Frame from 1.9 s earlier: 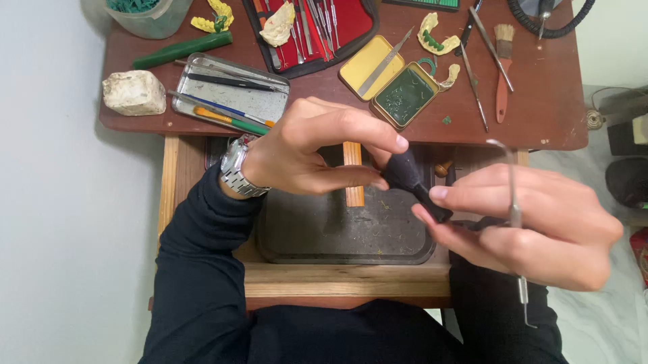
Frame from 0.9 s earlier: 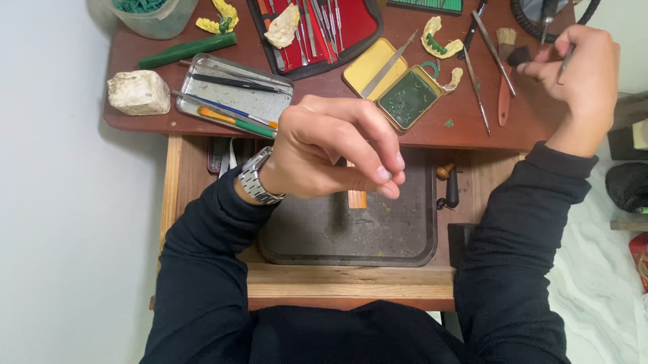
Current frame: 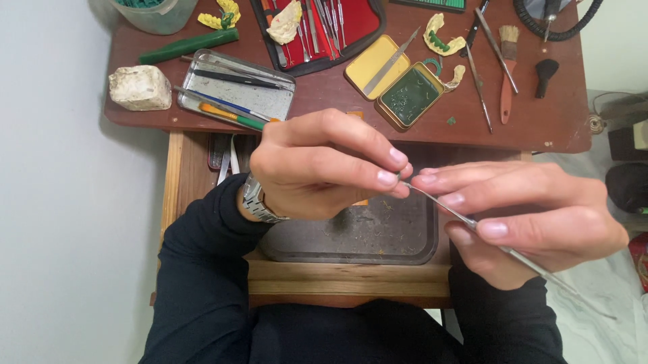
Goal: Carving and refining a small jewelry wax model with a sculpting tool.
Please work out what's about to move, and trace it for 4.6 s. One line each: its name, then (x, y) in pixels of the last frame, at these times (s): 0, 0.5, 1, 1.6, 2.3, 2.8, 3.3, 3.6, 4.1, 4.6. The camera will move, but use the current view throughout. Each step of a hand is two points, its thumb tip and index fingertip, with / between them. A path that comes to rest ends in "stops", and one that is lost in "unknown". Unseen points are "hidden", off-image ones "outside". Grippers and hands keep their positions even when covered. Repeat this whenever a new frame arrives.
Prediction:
double-ended steel sculpting tool: (509, 251) (496, 266) (491, 263) (493, 265) (491, 262) (491, 259) (511, 258) (515, 255) (511, 257) (519, 259)
left hand: (393, 188)/(390, 184) (397, 193)/(358, 147) (393, 194)/(356, 141) (394, 194)/(352, 145) (393, 189)/(352, 146) (392, 188)/(355, 147) (394, 190)/(364, 146) (394, 185)/(367, 144) (394, 185)/(368, 142) (394, 179)/(370, 139)
right hand: (454, 239)/(495, 231) (437, 235)/(466, 244) (435, 232)/(463, 240) (438, 239)/(464, 239) (434, 235)/(463, 238) (428, 226)/(467, 232) (435, 226)/(478, 229) (440, 228)/(482, 231) (432, 222)/(469, 227) (441, 224)/(480, 232)

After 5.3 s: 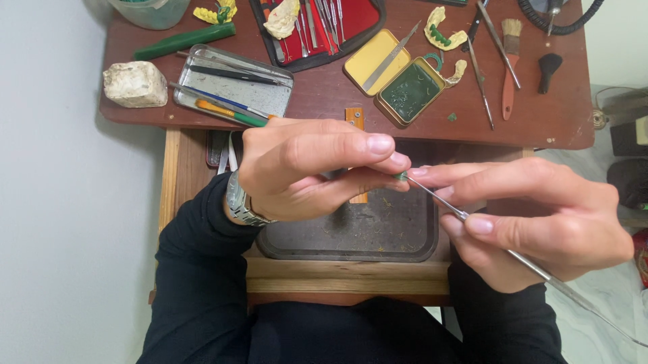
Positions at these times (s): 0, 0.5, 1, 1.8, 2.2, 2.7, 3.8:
left hand: (397, 177)/(378, 142) (396, 175)/(386, 147) (396, 171)/(398, 154) (387, 175)/(399, 163) (390, 180)/(398, 167) (383, 163)/(400, 149) (411, 168)/(395, 150)
right hand: (441, 223)/(482, 232) (442, 220)/(479, 232) (453, 228)/(489, 231) (454, 217)/(493, 225) (452, 217)/(487, 225) (454, 224)/(487, 229) (443, 218)/(483, 226)

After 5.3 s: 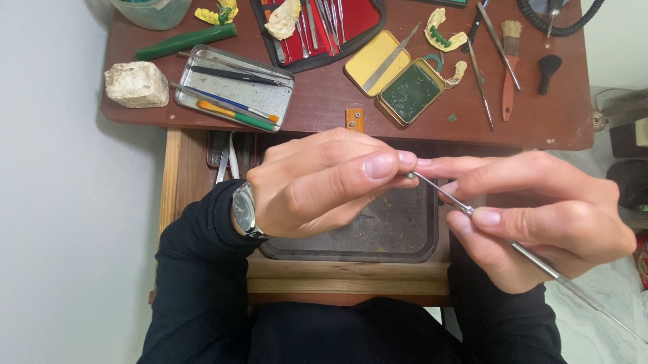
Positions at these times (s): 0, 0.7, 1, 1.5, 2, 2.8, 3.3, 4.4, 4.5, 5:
double-ended steel sculpting tool: (533, 258) (537, 253) (533, 255) (538, 253) (520, 269) (498, 277) (485, 291) (500, 282) (494, 280) (508, 277)
tiny green wax model: (411, 175) (412, 177) (409, 178) (411, 179) (412, 181) (405, 187) (400, 195) hidden hidden (410, 190)
left hand: (405, 177)/(391, 159) (391, 175)/(391, 165) (389, 176)/(388, 169) (392, 177)/(394, 170) (413, 191)/(381, 163) (389, 192)/(373, 181) (372, 212)/(366, 205) (372, 209)/(372, 193) (369, 208)/(373, 193) (394, 196)/(374, 186)
right hand: (450, 225)/(497, 225) (458, 224)/(499, 224) (453, 225)/(497, 225) (462, 224)/(505, 221) (454, 236)/(495, 241) (440, 248)/(478, 253) (430, 251)/(453, 266) (436, 238)/(455, 253) (433, 238)/(451, 256) (441, 243)/(476, 251)

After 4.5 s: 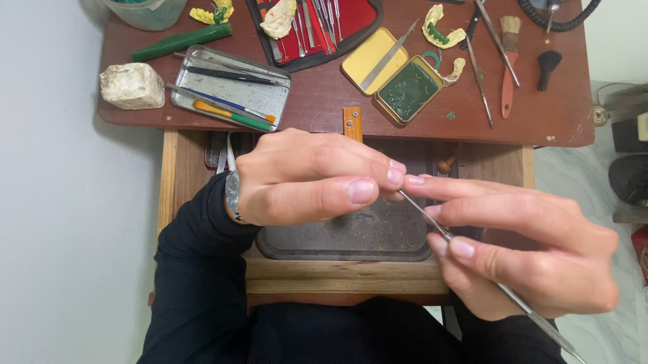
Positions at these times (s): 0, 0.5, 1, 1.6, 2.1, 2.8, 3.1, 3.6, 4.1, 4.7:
double-ended steel sculpting tool: (493, 280) (507, 277) (517, 272) (529, 270) (516, 269) (519, 266) (517, 266) (512, 264) (504, 265) (506, 261)
tiny green wax model: hidden (406, 190) (405, 187) (405, 186) (402, 183) (403, 177) (402, 175) hidden hidden hidden
left hand: (366, 208)/(368, 193) (391, 196)/(369, 187) (385, 182)/(391, 174) (381, 192)/(393, 177) (389, 178)/(392, 172) (387, 167)/(394, 157) (385, 168)/(393, 156) (384, 165)/(393, 160) (386, 160)/(392, 153) (396, 199)/(397, 181)
right hand: (431, 238)/(450, 256) (440, 242)/(475, 251) (449, 238)/(481, 249) (451, 236)/(498, 244) (442, 232)/(474, 239) (451, 226)/(488, 236) (453, 235)/(486, 242) (443, 222)/(478, 231) (436, 221)/(460, 231) (436, 225)/(464, 230)

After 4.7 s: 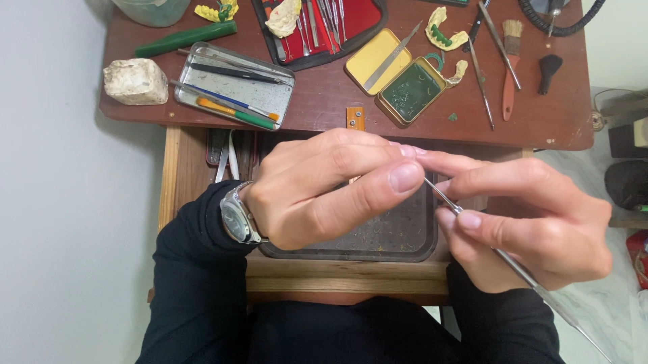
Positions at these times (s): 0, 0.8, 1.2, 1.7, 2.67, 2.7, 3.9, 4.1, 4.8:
double-ended steel sculpting tool: (509, 261) (514, 260) (518, 260) (505, 260) (510, 261) (510, 261) (508, 262) (510, 261) (525, 267)
left hand: (402, 199)/(405, 180) (412, 194)/(419, 178) (411, 199)/(412, 184) (419, 195)/(421, 183) (425, 196)/(427, 188) (426, 196)/(427, 190) (433, 202)/(437, 207) (433, 209)/(431, 207) (416, 212)/(409, 189)
right hand: (440, 225)/(468, 230) (447, 218)/(479, 227) (449, 217)/(486, 229) (442, 221)/(464, 229) (441, 221)/(465, 230) (443, 220)/(471, 228) (440, 227)/(462, 228) (445, 218)/(476, 230) (450, 226)/(485, 238)

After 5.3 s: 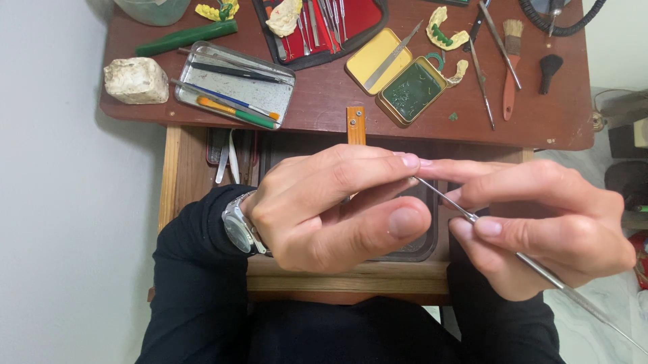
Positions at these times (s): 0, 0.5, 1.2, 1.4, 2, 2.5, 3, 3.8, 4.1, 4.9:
left hand: (421, 217)/(407, 197) (409, 216)/(406, 197) (415, 212)/(407, 195) (428, 212)/(421, 203) (426, 209)/(421, 199) (420, 214)/(414, 201) (419, 215)/(415, 203) (424, 211)/(418, 204) (425, 210)/(418, 197) (428, 214)/(425, 214)
right hand: (453, 223)/(493, 232) (454, 220)/(494, 229) (449, 224)/(486, 227) (464, 230)/(496, 236) (452, 234)/(470, 236) (456, 230)/(493, 240) (455, 231)/(499, 245) (451, 229)/(481, 237) (453, 235)/(495, 243) (463, 229)/(499, 236)

